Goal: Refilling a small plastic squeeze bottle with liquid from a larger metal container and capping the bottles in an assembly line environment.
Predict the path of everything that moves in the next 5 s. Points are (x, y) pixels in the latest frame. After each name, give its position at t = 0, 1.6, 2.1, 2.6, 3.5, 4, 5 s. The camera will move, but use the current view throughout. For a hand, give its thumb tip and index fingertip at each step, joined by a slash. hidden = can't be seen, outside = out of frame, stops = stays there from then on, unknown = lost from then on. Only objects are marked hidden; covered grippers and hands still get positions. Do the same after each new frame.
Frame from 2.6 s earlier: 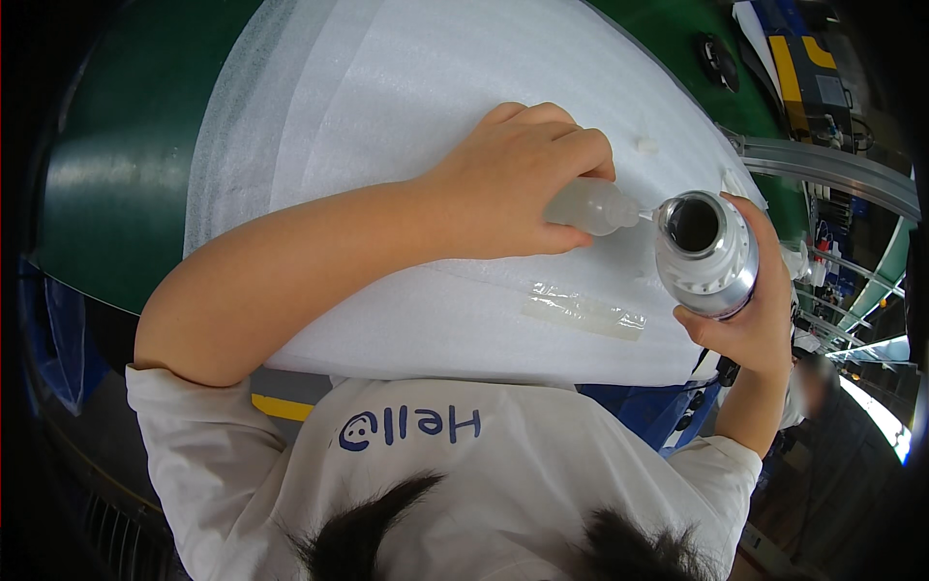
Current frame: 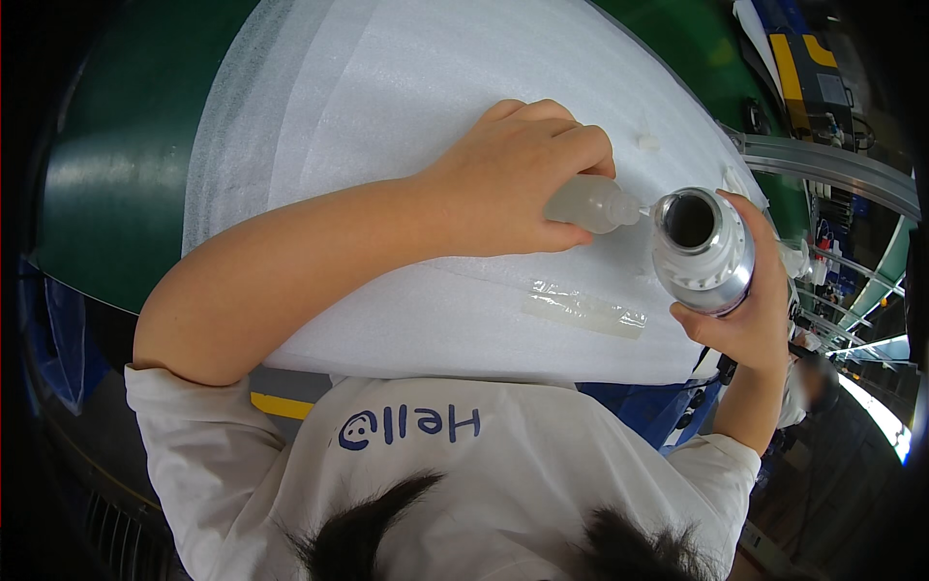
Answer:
large silver metal bottle: (704, 256) hidden hidden (703, 257) (694, 259) (675, 265) (681, 264)

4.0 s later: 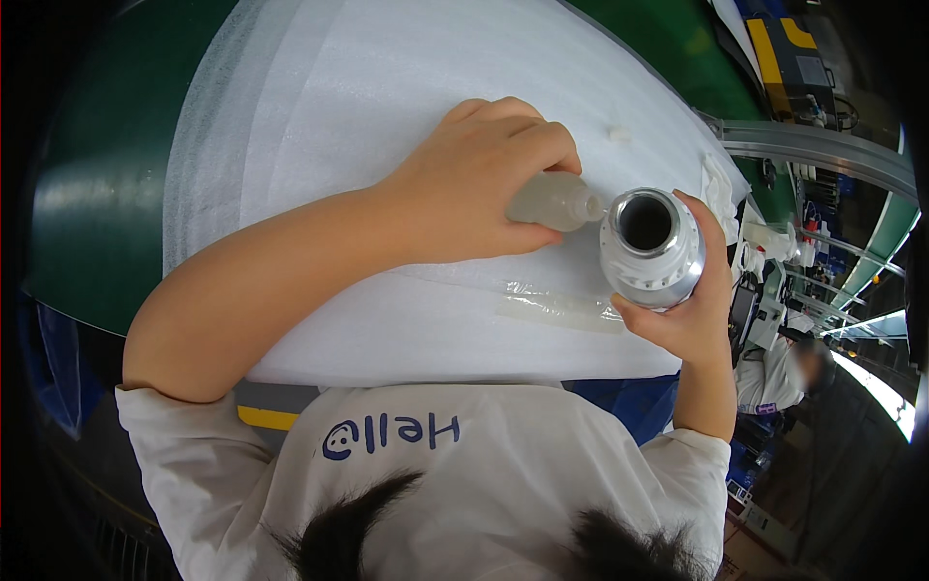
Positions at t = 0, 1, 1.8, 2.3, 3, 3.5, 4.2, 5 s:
left hand: (541, 231)/(564, 181) (548, 236)/(569, 183) (554, 243)/(565, 185) (557, 246)/(569, 185) (560, 251)/(565, 179) (560, 250)/(563, 175) (559, 257)/(580, 175) (561, 239)/(576, 178)

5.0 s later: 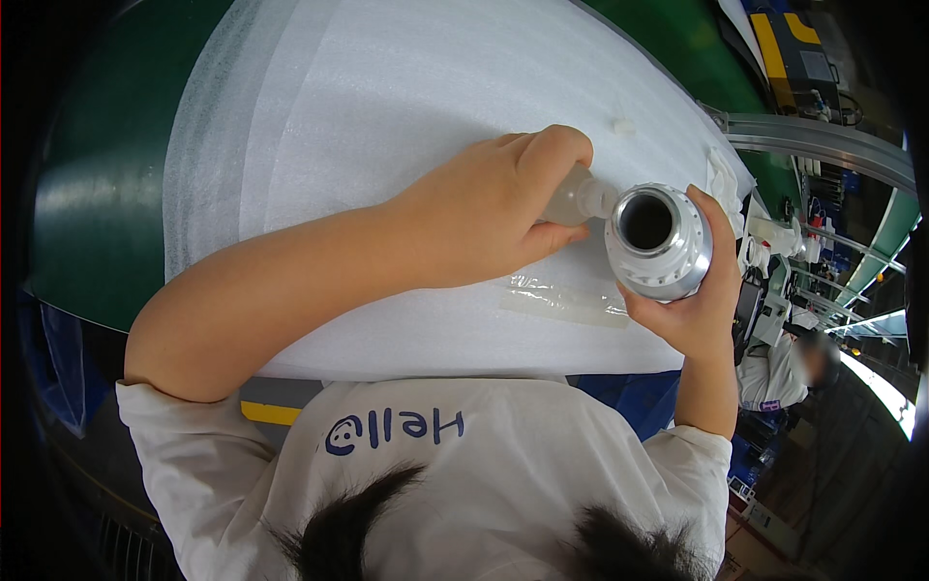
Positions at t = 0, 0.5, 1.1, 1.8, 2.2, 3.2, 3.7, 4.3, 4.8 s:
small translucent plastic squeeze bottle: (570, 196) (568, 188) (575, 189) (570, 180) (567, 177) (542, 142) (493, 116) (551, 144) (551, 144)
large silver metal bottle: (659, 247) (659, 248) (656, 248) (652, 248) (650, 249) (691, 264) (687, 292) (708, 300) (708, 300)
left hand: (565, 233)/(581, 170) (573, 238)/(577, 161) (566, 230)/(587, 162) (562, 220)/(582, 154) (564, 219)/(581, 152) (550, 183)/(553, 117) (518, 163)/(507, 78) (523, 101)/outside (582, 338)/(628, 160)

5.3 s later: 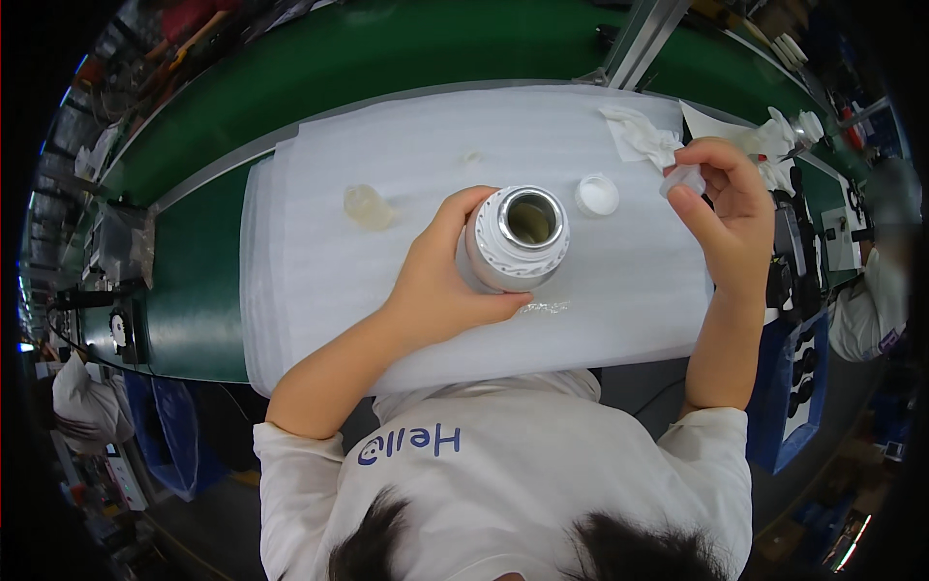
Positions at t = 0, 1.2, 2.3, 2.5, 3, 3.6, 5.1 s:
large silver metal bottle: (511, 244) (521, 254) (518, 261) (514, 267) (509, 252) (510, 250) (541, 251)
clear plastic inner plug: (682, 182) (580, 227) hidden hidden (541, 225) (544, 220) hidden
white screw cap: (597, 196) (597, 196) (597, 196) (597, 196) (597, 196) (586, 164) (596, 217)
left hand: (522, 302)/(499, 195) (546, 306)/(496, 218) (545, 302)/(503, 219) (543, 302)/(501, 220) (536, 304)/(482, 219) (539, 303)/(484, 216) (561, 283)/(520, 216)
right hand: (666, 197)/(681, 158) (585, 187)/(572, 125) (449, 165)/(483, 187) (445, 167)/(486, 184) (570, 166)/(591, 136) (560, 221)/(616, 127) (645, 298)/(659, 184)

